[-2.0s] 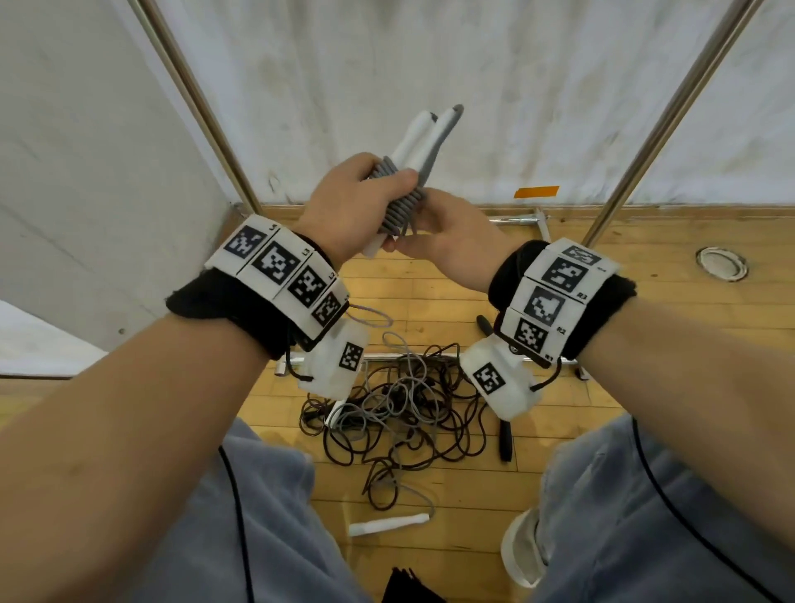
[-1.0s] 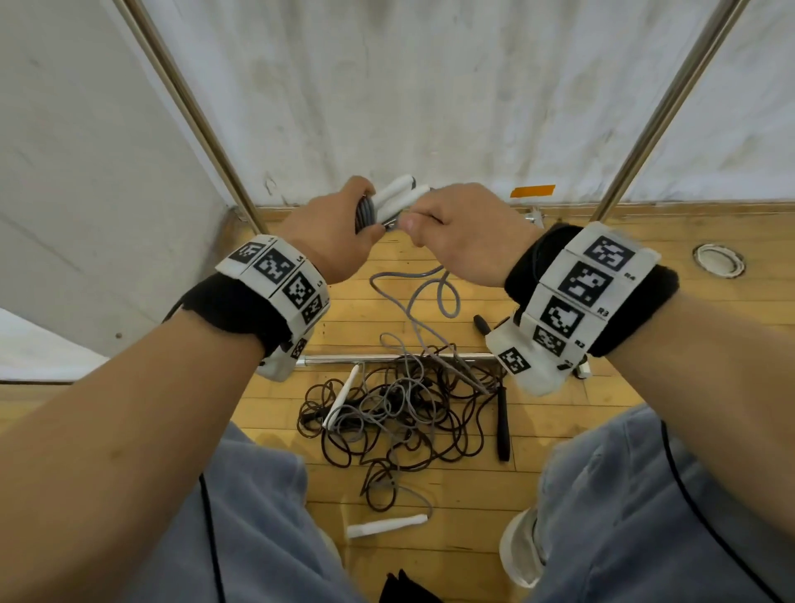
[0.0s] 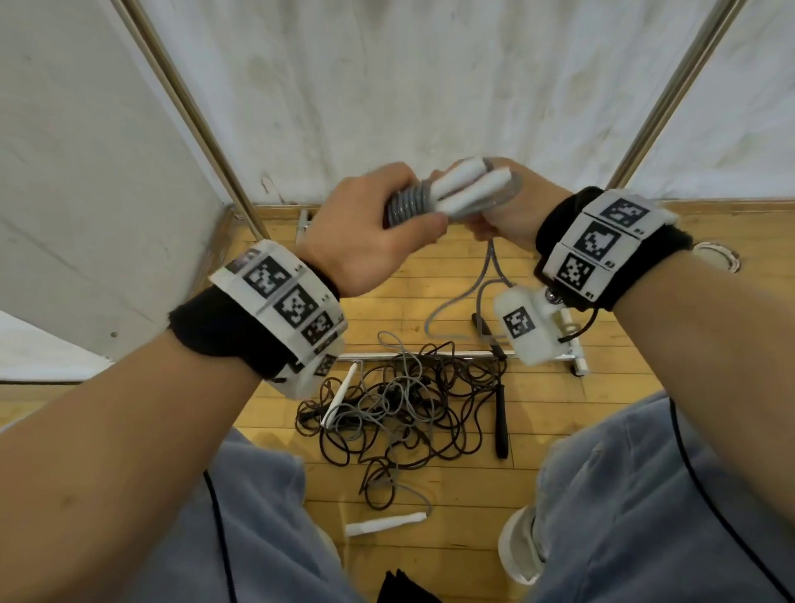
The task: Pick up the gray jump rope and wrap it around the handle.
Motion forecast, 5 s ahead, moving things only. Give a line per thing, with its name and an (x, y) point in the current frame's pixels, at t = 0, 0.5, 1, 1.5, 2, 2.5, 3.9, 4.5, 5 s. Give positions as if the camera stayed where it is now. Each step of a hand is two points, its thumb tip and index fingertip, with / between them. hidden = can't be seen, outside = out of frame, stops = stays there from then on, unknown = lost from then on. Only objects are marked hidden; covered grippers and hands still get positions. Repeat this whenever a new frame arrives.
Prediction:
gray jump rope with white handles: (420, 201) (396, 183) (384, 157) (358, 159) (400, 234) (405, 213) (390, 227) (430, 245) (392, 169)
left hand: (447, 219)/(416, 217) (411, 165)/(396, 168) (399, 138)/(393, 142) (374, 161)/(356, 143) (416, 251)/(410, 225) (437, 228)/(422, 218) (398, 242)/(384, 221) (467, 260)/(432, 251) (423, 164)/(396, 152)
right hand: (439, 190)/(445, 203) (410, 221)/(402, 236) (405, 207)/(412, 220) (408, 198)/(429, 227) (419, 191)/(430, 211) (427, 173)/(423, 191) (419, 195)/(436, 220) (443, 163)/(463, 197) (417, 189)/(410, 210)

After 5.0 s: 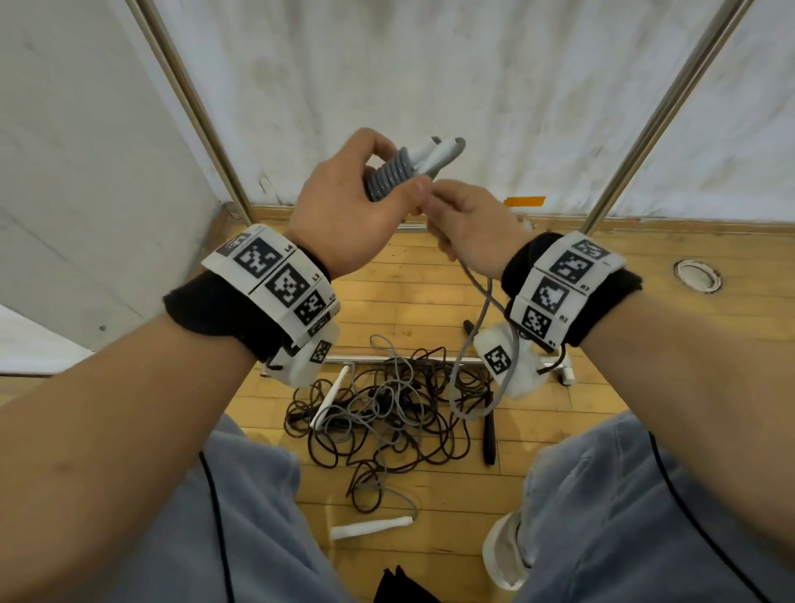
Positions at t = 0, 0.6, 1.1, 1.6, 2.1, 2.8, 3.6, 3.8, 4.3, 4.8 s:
gray jump rope with white handles: (395, 174) (332, 146) (333, 179) (390, 250) (428, 244) (350, 176) (371, 234) (366, 232) (372, 223) (381, 227)
left hand: (426, 171)/(400, 158) (349, 142)/(329, 139) (348, 180)/(325, 181) (398, 263)/(386, 256) (472, 261)/(439, 240) (377, 175)/(355, 179) (389, 226)/(382, 241) (395, 216)/(372, 229) (392, 181)/(387, 196) (408, 212)/(397, 194)
right hand: (419, 195)/(411, 214) (391, 253)/(403, 276) (430, 272)/(406, 279) (423, 176)/(431, 211) (452, 162)/(459, 201) (395, 235)/(417, 260) (410, 242)/(430, 263) (410, 236)/(429, 261) (416, 222)/(420, 212) (409, 220)/(411, 246)

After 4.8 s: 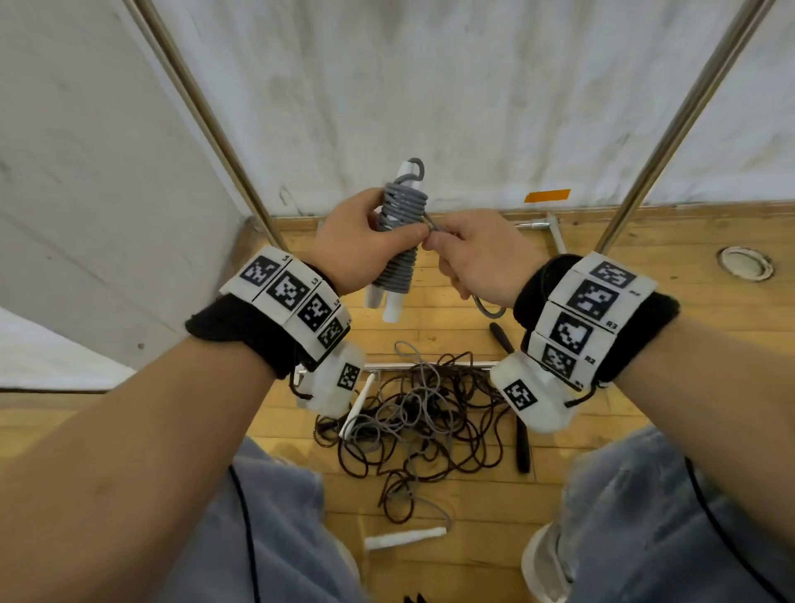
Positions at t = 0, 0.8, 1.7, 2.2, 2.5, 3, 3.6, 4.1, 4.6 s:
gray jump rope with white handles: (399, 239) (407, 226) (396, 213) (399, 216) (400, 220) (420, 220) (409, 235) (407, 233) (397, 224)
left hand: (425, 222)/(414, 203) (419, 218)/(418, 179) (445, 197)/(404, 180) (432, 196)/(418, 172) (439, 210)/(422, 181) (438, 195)/(437, 186) (443, 222)/(442, 216) (445, 235)/(442, 216) (425, 208)/(430, 205)
right hand: (427, 230)/(430, 257) (449, 217)/(447, 240) (448, 169)/(442, 191) (458, 190)/(433, 179) (451, 200)/(429, 195) (442, 203)/(440, 218) (446, 201)/(443, 179) (445, 208)/(452, 203) (431, 215)/(435, 190)

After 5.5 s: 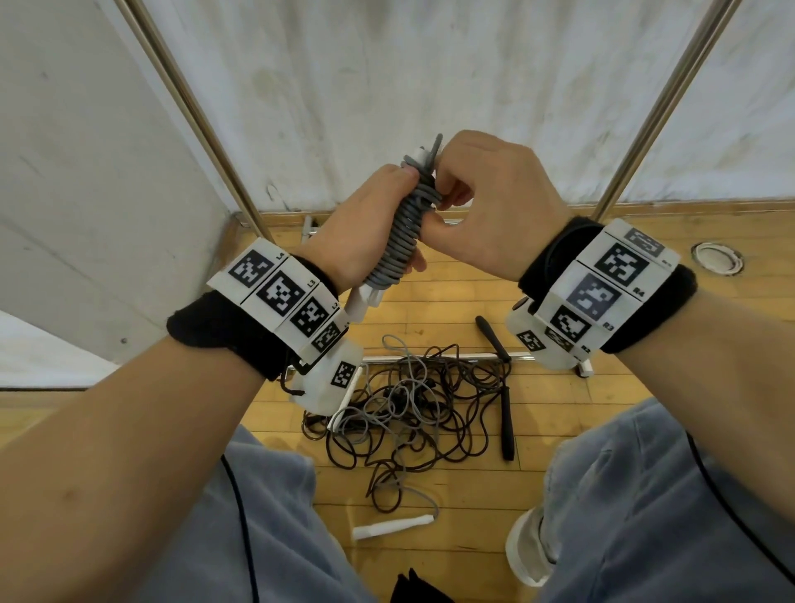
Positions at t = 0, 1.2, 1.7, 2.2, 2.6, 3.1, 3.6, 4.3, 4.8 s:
gray jump rope with white handles: (400, 229) (397, 206) (402, 172) (416, 176) (403, 178) (410, 227) (405, 222) (404, 207) (425, 34)
left hand: (415, 164)/(428, 198) (404, 161)/(407, 155) (408, 165)/(408, 141) (433, 157)/(429, 157) (424, 159)/(422, 154) (419, 173)/(426, 194) (440, 179)/(439, 201) (448, 185)/(434, 155) outside
right hand: (427, 204)/(442, 198) (414, 178)/(410, 170) (422, 172)/(417, 175) (456, 157)/(468, 171) (439, 160)/(433, 179) (458, 157)/(449, 180) (458, 150)/(446, 182) (452, 113)/(436, 123) outside

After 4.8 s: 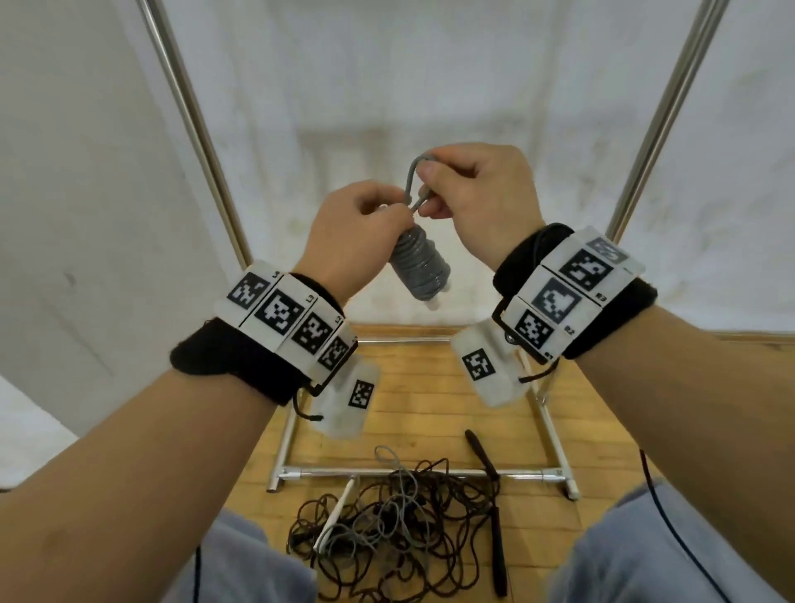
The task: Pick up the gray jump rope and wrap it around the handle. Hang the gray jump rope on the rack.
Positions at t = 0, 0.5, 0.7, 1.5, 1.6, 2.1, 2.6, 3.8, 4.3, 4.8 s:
gray jump rope with white handles: (419, 255) (347, 53) outside outside outside outside hidden hidden hidden hidden
gray jump rope with white handles: (389, 520) (389, 520) (389, 520) (389, 520) (389, 520) (389, 520) (389, 520) (379, 430) (389, 397) (375, 366)
left hand: (413, 210)/(420, 207) outside outside outside outside (334, 247)/(330, 247) (390, 457)/(386, 454) (390, 402)/(392, 400) (422, 368)/(426, 348) (376, 260)/(387, 299)
right hand: (423, 163)/(409, 177) outside outside outside outside (366, 212)/(361, 218) (411, 446)/(421, 456) (386, 360)/(389, 368) (401, 241)/(387, 245) (368, 346)/(362, 345)

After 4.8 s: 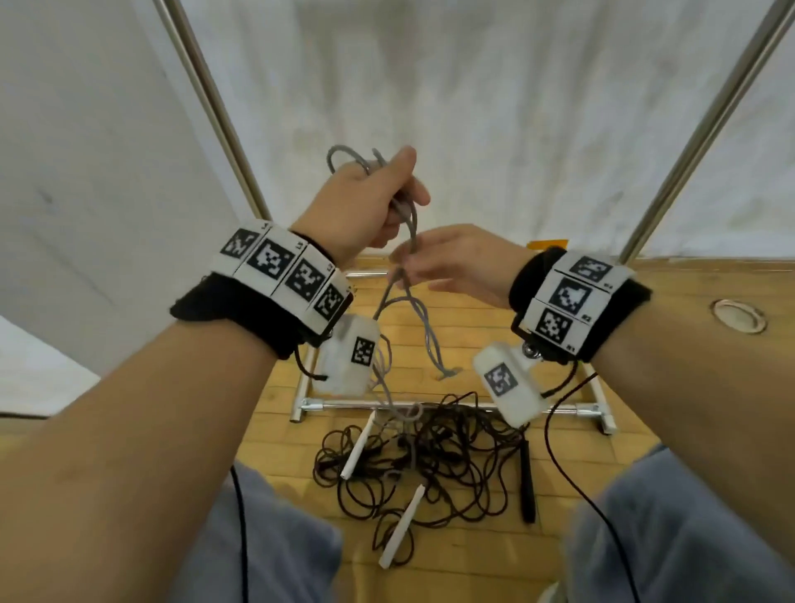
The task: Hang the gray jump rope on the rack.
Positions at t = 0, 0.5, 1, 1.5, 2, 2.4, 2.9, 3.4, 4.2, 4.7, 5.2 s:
gray jump rope with white handles: (404, 292) (421, 283) (433, 318) (445, 316) (453, 306) (445, 312) (430, 300) (406, 275) (419, 258) (451, 256) (457, 242)
left hand: (405, 148)/(421, 202) (388, 143)/(406, 179) (338, 133)/(361, 167) (437, 238)/(436, 268) (336, 175)/(348, 200) (426, 225)/(408, 254) (436, 247)/(433, 278) (351, 201)/(367, 219) (391, 181)/(405, 191) (391, 186)/(405, 204) (447, 283)/(455, 299)
right hand: (396, 267)/(388, 266) (432, 318)/(413, 292) (411, 331)/(431, 352) (418, 291)/(437, 311) (437, 301)/(451, 321) (454, 245)/(456, 276) (438, 277)/(452, 291) (462, 245)/(461, 262) (402, 244)/(394, 241) (434, 241)/(434, 276) (508, 143)/(486, 173)

